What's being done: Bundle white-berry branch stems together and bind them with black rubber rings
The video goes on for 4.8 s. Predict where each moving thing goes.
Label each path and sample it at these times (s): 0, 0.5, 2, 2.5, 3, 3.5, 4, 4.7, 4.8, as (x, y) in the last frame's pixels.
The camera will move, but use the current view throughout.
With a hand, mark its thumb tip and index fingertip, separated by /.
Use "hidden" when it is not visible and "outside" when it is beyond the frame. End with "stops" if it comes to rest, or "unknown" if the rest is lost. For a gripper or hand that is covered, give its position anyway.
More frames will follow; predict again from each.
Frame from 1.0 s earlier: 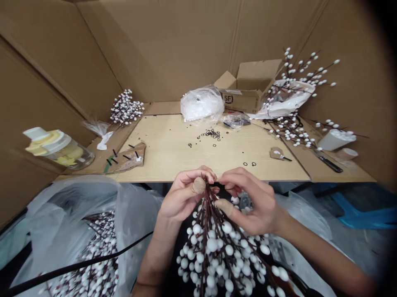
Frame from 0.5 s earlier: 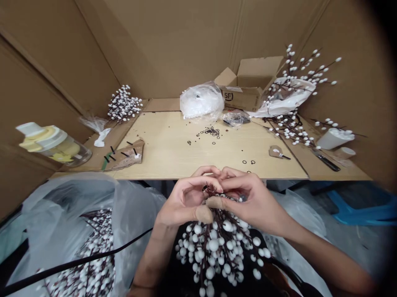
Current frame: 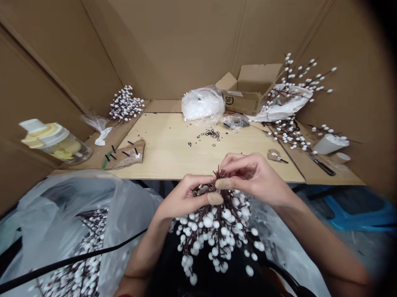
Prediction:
bundle of white-berry branches: (217, 224) (228, 226) (221, 235) (223, 232) (223, 231) (218, 227) (219, 228) (219, 215) (221, 216)
black rubber ring: hidden hidden hidden (233, 164) (235, 162) (232, 161) (234, 162) (224, 158) (225, 158)
left hand: (221, 201)/(222, 197) (225, 182)/(238, 183) (228, 182)/(236, 186) (233, 177)/(241, 181) (234, 178)/(241, 180) (232, 175)/(241, 176) (233, 176)/(240, 177) (223, 166)/(228, 155) (223, 166)/(227, 156)
right hand: (216, 187)/(217, 183) (217, 177)/(220, 174) (226, 168)/(220, 169) (238, 153)/(220, 148) (242, 152)/(227, 161) (239, 149)/(221, 154) (240, 150)/(222, 154) (236, 149)/(223, 146) (237, 149)/(225, 146)

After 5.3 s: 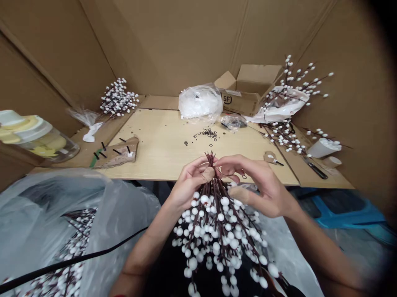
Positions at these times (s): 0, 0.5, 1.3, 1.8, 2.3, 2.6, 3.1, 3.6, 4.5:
bundle of white-berry branches: (217, 223) (215, 223) (203, 210) (195, 209) (195, 213) (189, 209) (209, 239) (215, 242) (222, 255)
black rubber ring: (216, 168) (220, 169) (230, 188) (238, 194) hidden hidden hidden (235, 186) hidden
left hand: (217, 174)/(216, 159) (217, 174)/(221, 163) (215, 207)/(225, 190) (221, 211)/(235, 203) (222, 212)/(239, 195) (217, 205)/(231, 182) (230, 202)/(217, 164) (233, 204)/(225, 166) (225, 188)/(217, 183)
right hand: (229, 191)/(217, 164) (243, 163)/(227, 156) (266, 155)/(239, 169) (286, 142)/(235, 157) (242, 247)/(224, 168) (226, 267)/(225, 195) (276, 197)/(239, 170) (252, 155)/(235, 166) (220, 180)/(210, 167)

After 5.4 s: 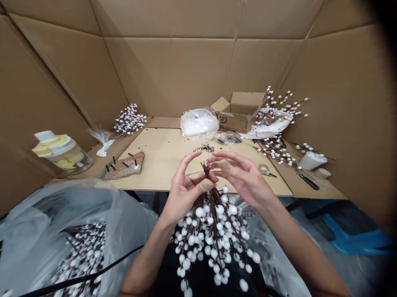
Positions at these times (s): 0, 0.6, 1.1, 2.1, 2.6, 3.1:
bundle of white-berry branches: (211, 227) (210, 225) (211, 225) (191, 198) hidden hidden
left hand: (213, 181)/(200, 152) (216, 188)/(216, 169) (216, 188)/(214, 165) (193, 132)/(199, 136) unknown
right hand: (224, 169)/(215, 157) (214, 177)/(212, 174) (215, 174)/(211, 164) (274, 226)/(267, 227) (224, 221)/(214, 221) (107, 286)/(114, 264)

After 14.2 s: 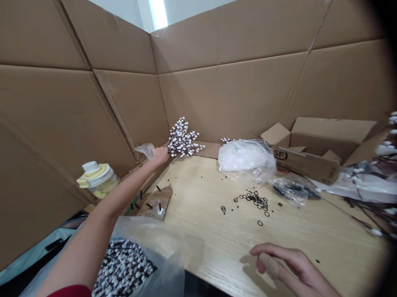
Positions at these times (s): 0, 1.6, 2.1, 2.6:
loose bunch of white-berry branches: (182, 140) (176, 164) (179, 158) (188, 161)
small clear plastic bag with white label: (145, 151) hidden (129, 182) (129, 182)

